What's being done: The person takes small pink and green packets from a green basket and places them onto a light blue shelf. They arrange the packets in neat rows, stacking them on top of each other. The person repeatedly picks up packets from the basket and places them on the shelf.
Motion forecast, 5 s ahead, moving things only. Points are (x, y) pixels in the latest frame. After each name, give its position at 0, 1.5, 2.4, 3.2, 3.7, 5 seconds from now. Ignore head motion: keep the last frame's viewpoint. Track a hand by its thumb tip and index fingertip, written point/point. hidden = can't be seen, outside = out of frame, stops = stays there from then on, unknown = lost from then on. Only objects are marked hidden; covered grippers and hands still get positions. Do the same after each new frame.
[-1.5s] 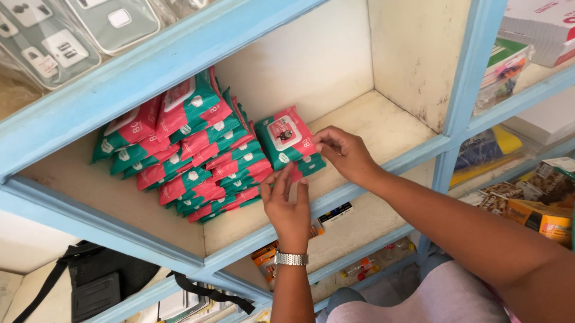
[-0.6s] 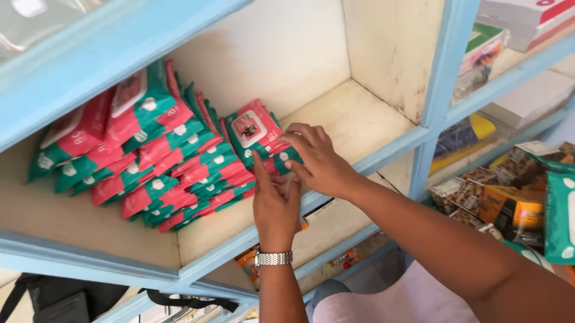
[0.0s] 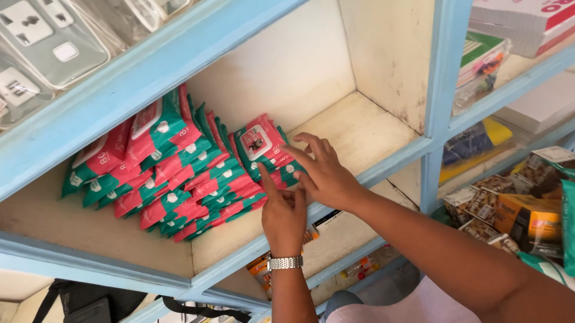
pink and green wipes packet: (570, 224) outside (562, 209) (555, 237) (515, 239) (427, 270)
left hand: (301, 189)/(256, 165) (508, 252)/(509, 228) (551, 248)/(533, 228) (518, 259)/(516, 243) (489, 260)/(488, 245) (405, 298)/(397, 267)
right hand: (299, 178)/(281, 149) outside (574, 242)/(570, 223) (571, 227)/(572, 206) (534, 268)/(528, 227) (456, 241)/(453, 247)

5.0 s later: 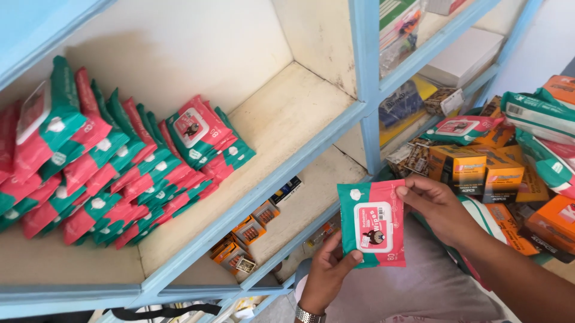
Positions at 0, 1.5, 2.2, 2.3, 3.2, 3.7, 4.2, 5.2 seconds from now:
pink and green wipes packet: (372, 224) (176, 128) (121, 137) stops
left hand: (360, 254)/(352, 227) (203, 147)/(167, 129) (144, 216)/(111, 209) (140, 240)/(119, 238) (175, 198)/(186, 193) (187, 200)/(175, 191) (176, 208)/(173, 208) (205, 190)/(207, 187)
right hand: (400, 193)/(398, 200) (230, 127)/(215, 114) (156, 182)/(103, 192) (151, 201)/(85, 210) (110, 187)/(34, 185) (112, 175)/(37, 178) (109, 180)/(35, 181) (128, 178)/(53, 188)

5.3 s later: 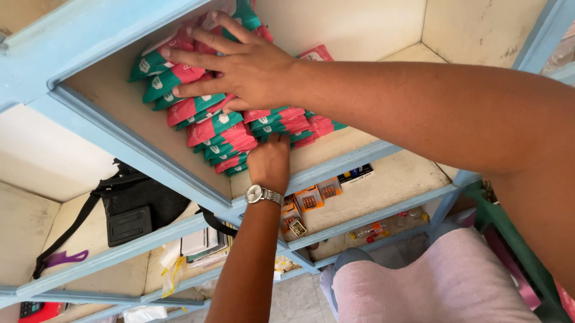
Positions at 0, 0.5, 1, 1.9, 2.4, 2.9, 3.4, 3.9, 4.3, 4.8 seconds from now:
left hand: (279, 149)/(281, 148) (282, 149)/(283, 146) (290, 148)/(287, 146) (307, 144)/(307, 123) (312, 135)/(313, 133) (308, 134)/(308, 136) (334, 136)/(329, 125) (319, 134)/(320, 117) (317, 149)/(319, 146) (359, 228)/(351, 207)
right hand: (233, 110)/(182, 96) (233, 109)/(176, 90) (254, 92)/(203, 52) (316, 50)/(311, 10) (354, 106)/(352, 84) (349, 126)/(342, 99) (355, 102)/(357, 67) (356, 110)/(361, 75) (377, 176)/(391, 139) (485, 258)/(481, 225)

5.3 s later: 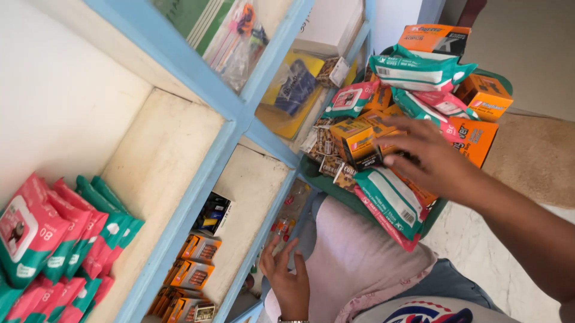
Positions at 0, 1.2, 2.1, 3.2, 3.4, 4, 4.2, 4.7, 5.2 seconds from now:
pink and green wipes packet: (426, 112) (409, 146) (352, 233) (325, 280) (330, 279) (313, 281) (310, 281) (301, 271) (237, 257)
left hand: (298, 255)/(296, 241) (372, 165)/(387, 159) (313, 224)/(324, 228) (300, 285)/(300, 270) (304, 287)/(306, 275) (274, 289)/(278, 279) (269, 292)/(272, 279) (280, 304)/(252, 274) (267, 301)/(214, 276)
right hand: (388, 167)/(373, 148) (392, 194)/(396, 188) (386, 199)/(386, 195) (338, 265)/(331, 262) (338, 258)/(333, 257) (338, 263)/(327, 252) (340, 264)/(333, 256) (330, 250)/(324, 247) (287, 257)/(276, 244)

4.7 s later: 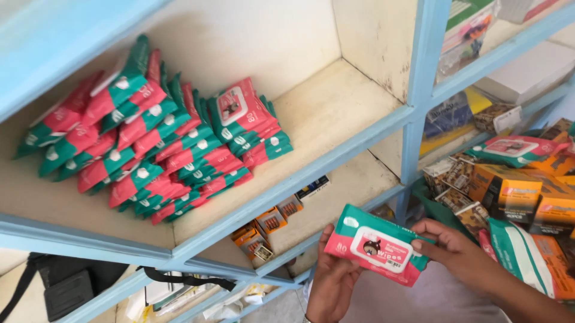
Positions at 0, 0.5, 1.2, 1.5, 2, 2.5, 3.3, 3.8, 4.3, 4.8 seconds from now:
pink and green wipes packet: (380, 246) (345, 201) (245, 112) (240, 108) (228, 108) stops
left hand: (353, 259)/(334, 225) (361, 243)/(315, 205) (243, 145)/(244, 139) (241, 144)/(247, 138) (264, 178)/(259, 172) (252, 175)/(254, 177) (262, 172)/(262, 170) (258, 174)/(258, 173) (260, 178)/(262, 176) (279, 150)/(276, 124)
right hand: (413, 245)/(406, 242) (390, 221)/(380, 208) (272, 122)/(273, 108) (266, 122)/(271, 100) (252, 119)/(255, 100) (290, 108)/(291, 108) (296, 150)/(299, 144) (301, 145)/(296, 136) (294, 155)/(289, 138) (301, 146)/(285, 115)

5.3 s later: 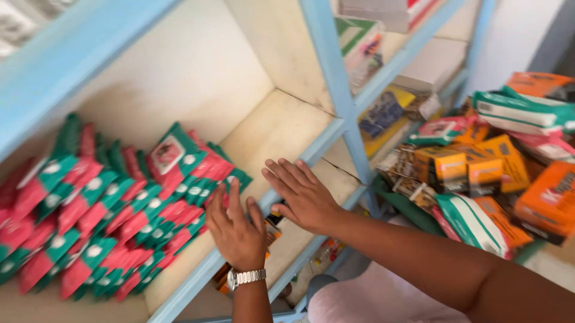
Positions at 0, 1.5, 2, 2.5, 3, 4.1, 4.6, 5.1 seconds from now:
pink and green wipes packet: (521, 112) (517, 110) (513, 139) (497, 163) (480, 183) (395, 207) (335, 209) (239, 189)
left hand: (247, 198)/(233, 181) (419, 248)/(420, 236) (446, 197)/(453, 192) (454, 198)/(463, 195) (438, 212)/(440, 204) (382, 235)/(377, 222) (337, 239)/(329, 221) (261, 221)/(252, 205)
right hand: (275, 207)/(268, 169) (537, 130)/(535, 119) (494, 188)/(491, 181) (495, 178)/(490, 160) (498, 165)/(501, 161) (432, 213)/(426, 192) (384, 223)/(366, 182) (300, 191)/(279, 159)

